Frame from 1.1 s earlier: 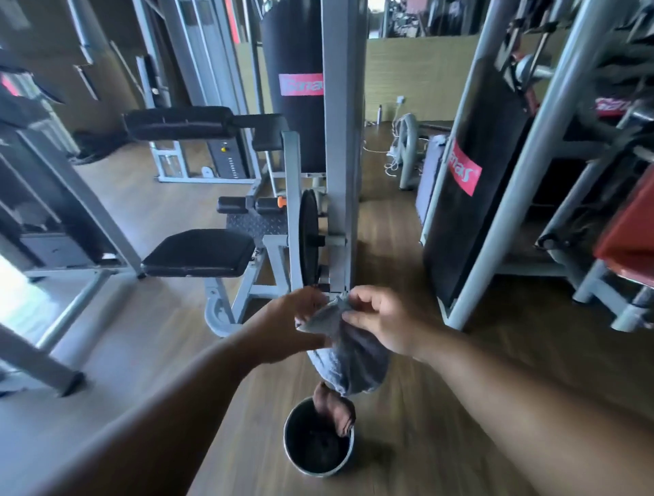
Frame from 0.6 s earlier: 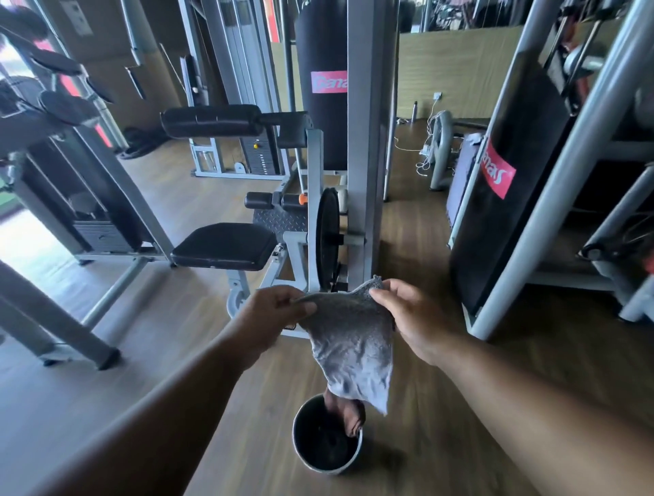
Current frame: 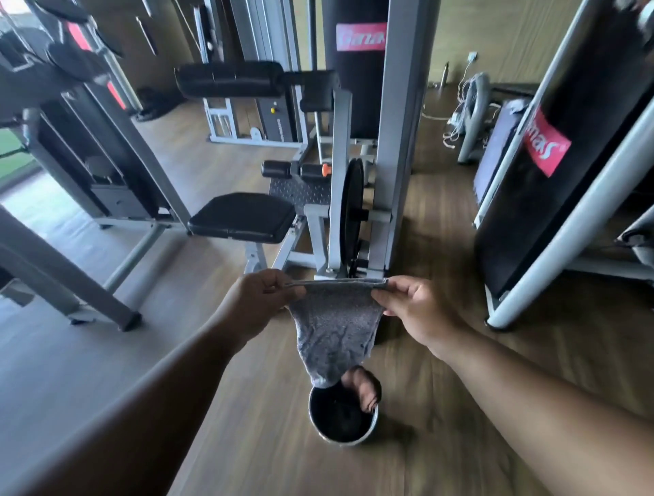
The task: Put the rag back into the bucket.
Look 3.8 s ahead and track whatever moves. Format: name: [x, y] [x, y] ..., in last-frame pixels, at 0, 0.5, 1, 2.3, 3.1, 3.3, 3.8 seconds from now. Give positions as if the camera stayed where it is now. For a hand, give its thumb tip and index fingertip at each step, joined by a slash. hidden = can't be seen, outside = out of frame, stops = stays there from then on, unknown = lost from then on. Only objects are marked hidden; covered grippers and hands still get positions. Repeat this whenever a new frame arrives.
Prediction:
gray rag: [337, 325] [336, 405] [338, 410] [343, 422] [342, 443] stops
left hand: [300, 291]/[293, 295] [315, 401]/[312, 398] [322, 399]/[319, 397] [323, 426]/[321, 423] [327, 447]/[324, 443] [325, 441]/[325, 444] [320, 435]/[321, 443]
right hand: [370, 292]/[368, 295] [357, 406]/[354, 404] [358, 402]/[356, 400] [361, 433]/[359, 430] [358, 455]/[366, 444] [358, 450]/[361, 449] [355, 447]/[359, 443]

